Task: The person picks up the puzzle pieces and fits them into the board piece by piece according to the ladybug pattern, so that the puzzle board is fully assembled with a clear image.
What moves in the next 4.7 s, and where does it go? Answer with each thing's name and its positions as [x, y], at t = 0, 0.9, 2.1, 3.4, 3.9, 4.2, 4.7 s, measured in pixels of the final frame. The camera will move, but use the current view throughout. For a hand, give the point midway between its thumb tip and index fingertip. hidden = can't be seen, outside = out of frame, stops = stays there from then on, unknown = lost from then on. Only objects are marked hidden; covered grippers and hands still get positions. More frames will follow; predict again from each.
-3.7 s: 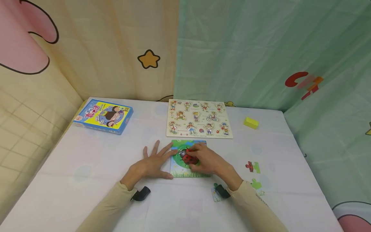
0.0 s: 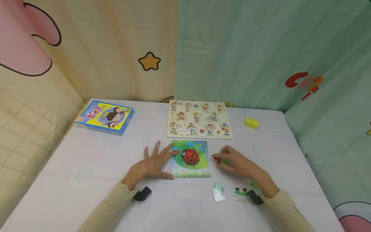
red and green puzzle piece: [219, 160] [202, 159] stops
right hand: [215, 163] [199, 165] [197, 163] stops

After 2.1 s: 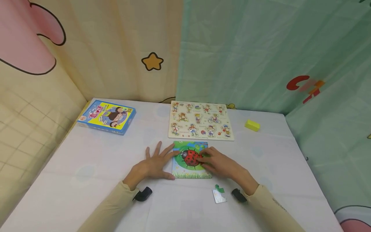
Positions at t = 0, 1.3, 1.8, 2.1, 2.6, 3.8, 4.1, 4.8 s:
white corner puzzle piece with dark green tab: [219, 195] [219, 195] [219, 195] [219, 195] [219, 195] [219, 193] [219, 192] [198, 172]
right hand: [198, 164] [199, 162] [200, 162] [200, 161] [197, 162] [216, 195] [217, 195] [196, 176]

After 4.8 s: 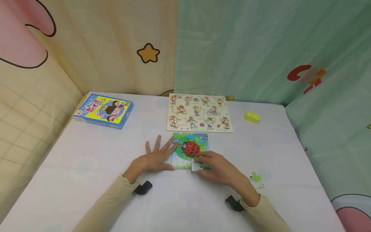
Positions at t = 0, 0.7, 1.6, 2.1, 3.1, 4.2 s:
white corner puzzle piece with dark green tab: [197, 164] [182, 159] stops
grass puzzle piece with black ladybug legs: hidden [240, 186] [240, 186] [240, 186] [241, 187] [217, 169]
right hand: [195, 168] [181, 161] [180, 159] [198, 164] [236, 191] [214, 174]

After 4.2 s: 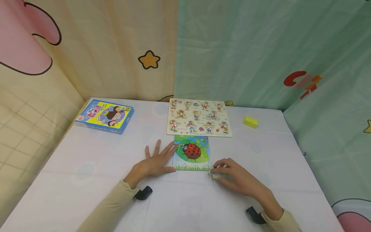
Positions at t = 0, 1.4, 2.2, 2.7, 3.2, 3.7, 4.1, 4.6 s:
grass puzzle piece with black ladybug legs: [216, 173] [191, 163] stops
right hand: [213, 179] [187, 168] [187, 168] [189, 168] [209, 170] [240, 184] [252, 188] [253, 189]

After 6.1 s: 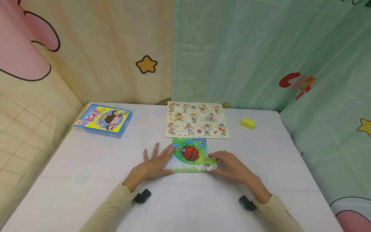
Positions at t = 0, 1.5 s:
light green and white corner puzzle piece: [211, 164] [203, 163]
right hand: [208, 166] [198, 167]

